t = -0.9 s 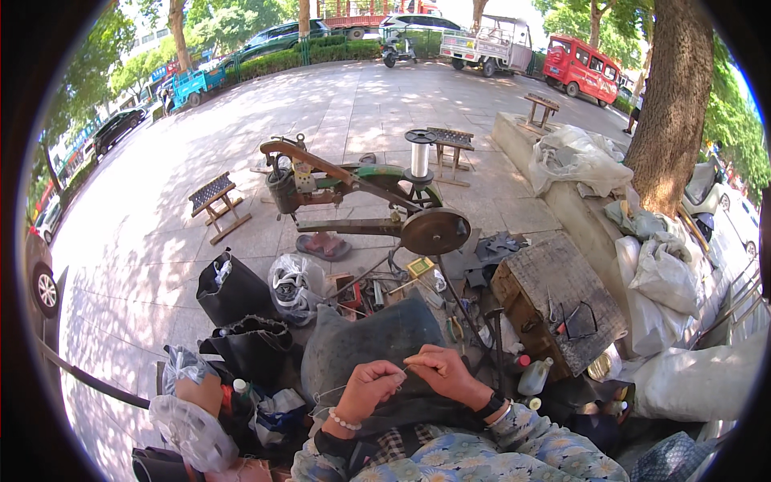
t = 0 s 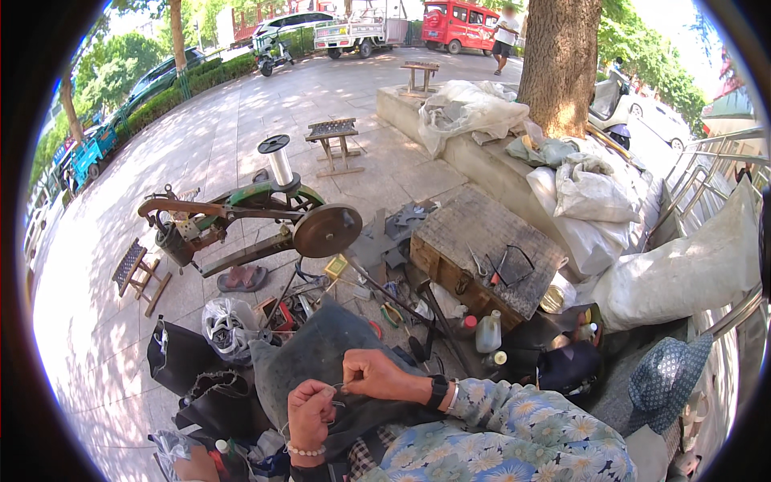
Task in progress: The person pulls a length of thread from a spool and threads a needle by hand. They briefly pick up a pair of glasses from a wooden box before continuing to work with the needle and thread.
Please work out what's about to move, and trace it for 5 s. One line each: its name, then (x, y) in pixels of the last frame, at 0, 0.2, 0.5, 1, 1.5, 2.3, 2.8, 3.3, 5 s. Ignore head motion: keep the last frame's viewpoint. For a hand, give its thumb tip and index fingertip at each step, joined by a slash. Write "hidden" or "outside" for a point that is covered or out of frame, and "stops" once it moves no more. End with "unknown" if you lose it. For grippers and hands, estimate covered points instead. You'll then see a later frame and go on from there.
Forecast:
right hand: (347, 388)/(356, 381) (345, 391)/(355, 383) (348, 399)/(358, 387) (349, 398)/(360, 388) (354, 392)/(363, 381) (372, 372)/(372, 372) (358, 372)/(358, 372) (351, 368)/(349, 368) (354, 366)/(337, 343)

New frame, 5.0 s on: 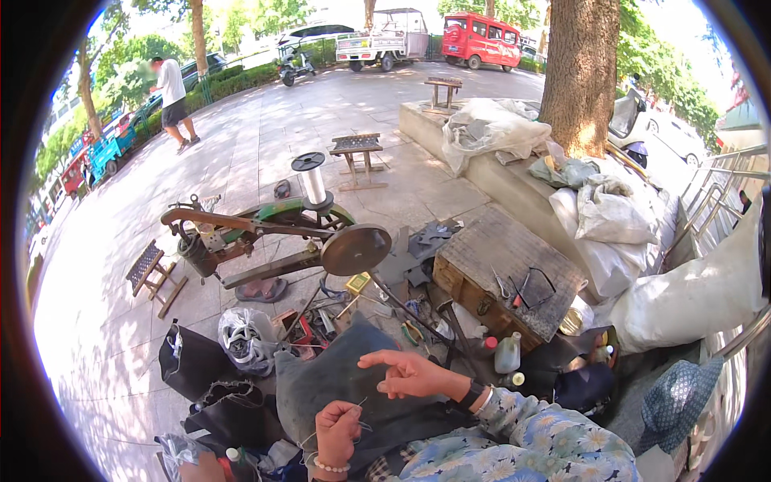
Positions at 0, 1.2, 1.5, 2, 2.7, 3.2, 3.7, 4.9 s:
white thread: (361, 406) (367, 398) (364, 395) (345, 386) (345, 387) (347, 387) (354, 383) (316, 428)
left hand: (354, 409)/(356, 411) (353, 410)/(355, 412) (352, 407)/(355, 408) (337, 402)/(340, 403) (339, 403)/(340, 404) (340, 403)/(343, 404) (340, 409)/(343, 410) (165, 472)/(165, 468)
right hand: (381, 387)/(364, 363) (387, 385)/(385, 382) (385, 380)/(382, 377) (359, 368)/(355, 368) (359, 368)/(356, 367) (359, 368)/(357, 367) (370, 345)/(368, 343) (548, 214)/(549, 218)

